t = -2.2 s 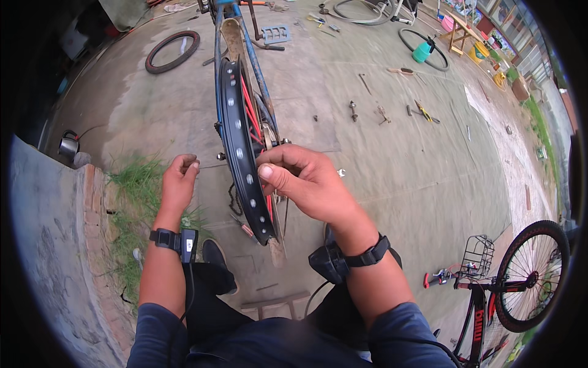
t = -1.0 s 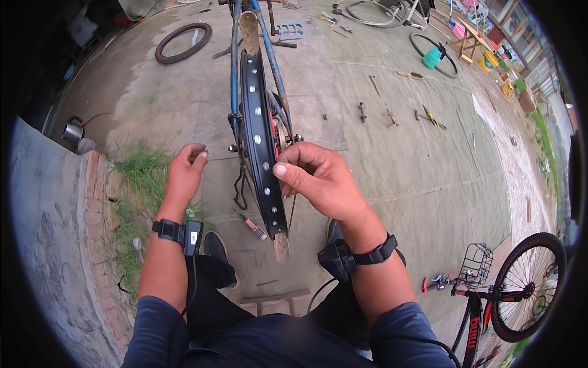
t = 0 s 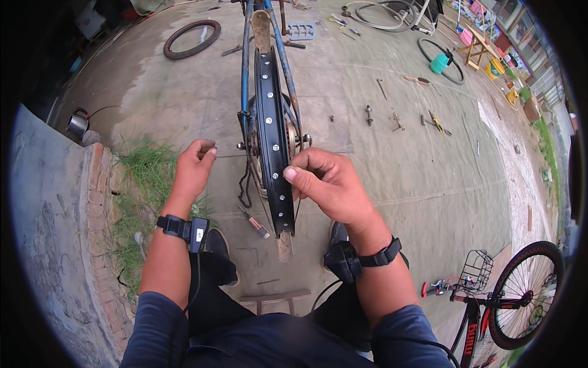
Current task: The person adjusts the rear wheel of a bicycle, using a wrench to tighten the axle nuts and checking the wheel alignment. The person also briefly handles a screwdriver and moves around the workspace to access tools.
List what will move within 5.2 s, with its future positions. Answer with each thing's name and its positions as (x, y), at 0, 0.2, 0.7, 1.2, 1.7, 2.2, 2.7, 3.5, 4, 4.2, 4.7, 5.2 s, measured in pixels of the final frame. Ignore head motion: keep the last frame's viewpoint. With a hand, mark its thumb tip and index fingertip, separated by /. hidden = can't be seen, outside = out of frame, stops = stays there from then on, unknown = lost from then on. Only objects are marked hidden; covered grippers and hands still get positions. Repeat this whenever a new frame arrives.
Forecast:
left hand: (214, 151)/(213, 146) (214, 151)/(213, 145) (214, 151)/(213, 145) (215, 151)/(214, 146) (214, 149)/(213, 146) (250, 117)/(251, 103) (272, 150)/(276, 141) (284, 155)/(284, 147) (280, 160)/(281, 152) (274, 157)/(276, 148) (240, 141)/(243, 121) (198, 137)/(220, 115)
right hand: (286, 172)/(292, 180) (287, 173)/(292, 181) (287, 172)/(292, 181) (288, 171)/(293, 180) (287, 171)/(292, 180) (289, 188)/(297, 187) (296, 182)/(300, 177) (295, 201)/(302, 196) (292, 204)/(302, 203) (290, 207)/(303, 206) (288, 215)/(298, 213) (291, 224)/(290, 216)

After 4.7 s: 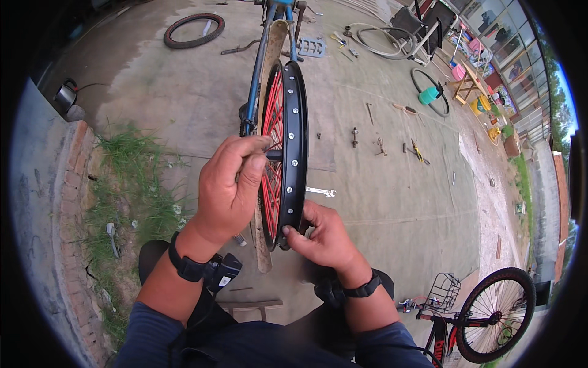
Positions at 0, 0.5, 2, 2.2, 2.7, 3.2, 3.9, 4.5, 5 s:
black bicycle wheel with red spokes: (283, 155) (284, 155) (284, 154) (285, 155) (282, 154) (282, 155) (282, 155) (285, 155) (268, 156)
left hand: (257, 154)/(261, 134) (212, 142)/(231, 120) (265, 219)/(227, 116) (138, 151)/(130, 87) (110, 141)/(105, 91) (272, 247)/(244, 116) (148, 163)/(144, 81) (161, 161)/(155, 81) unknown
right hand: (284, 230)/(294, 228) (285, 239)/(284, 230) (285, 242)/(283, 232) (286, 241)/(283, 231) (287, 240)/(284, 230) (285, 242)/(285, 232) (285, 241)/(285, 231) (299, 237)/(299, 220) (285, 217)/(319, 143)

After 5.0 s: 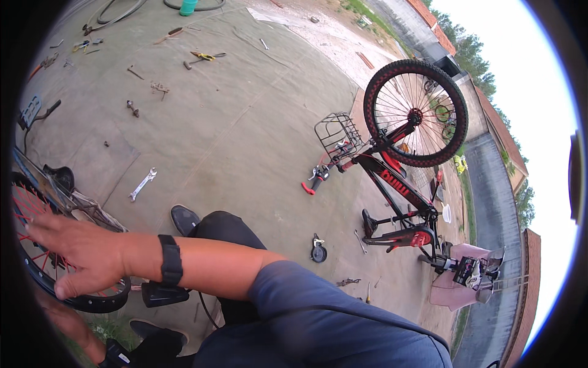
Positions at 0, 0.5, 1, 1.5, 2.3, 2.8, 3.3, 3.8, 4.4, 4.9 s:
black bicycle wheel with red spokes: (53, 250) (49, 241) (45, 229) stops
small red-handled screwdriver: hidden hidden hidden hidden (115, 291) (130, 292) (161, 293) (141, 148) (95, 54) (88, 25)
right hand: (75, 297)/(39, 217) (100, 324)/(48, 263) (63, 166)/(74, 116) (183, 45)/(182, 42) (60, 279)/(49, 261) (102, 237)/(105, 236) (338, 195)/(334, 205) (377, 179)/(370, 191) (273, 14)/(271, 27) outside

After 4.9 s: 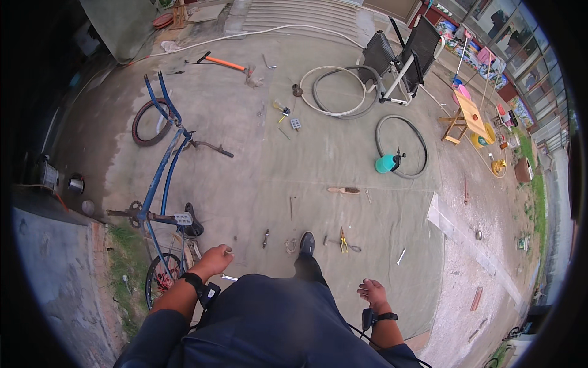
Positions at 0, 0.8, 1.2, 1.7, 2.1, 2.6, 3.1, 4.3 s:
black bicycle wheel with red spokes: (164, 279) (164, 279) (164, 279) (164, 279) (164, 279) (164, 279) (164, 279) (169, 293)
round metal spoke wrench: hidden (260, 110) (260, 110) (261, 116) (261, 118) (257, 119) hidden (256, 337)
left hand: (233, 255)/(230, 251) (237, 163)/(236, 168) (230, 180)/(231, 183) (239, 196)/(241, 202) (243, 193)/(246, 198) (264, 119)/(266, 127) (271, 151)/(270, 152) (260, 336)/(259, 335)
right hand: (366, 279)/(364, 281) (324, 128)/(326, 134) (275, 109)/(277, 108) (263, 121)/(263, 114) (262, 123)/(263, 120) (256, 120)/(261, 122) (244, 136)/(247, 133) (159, 267)/(166, 263)

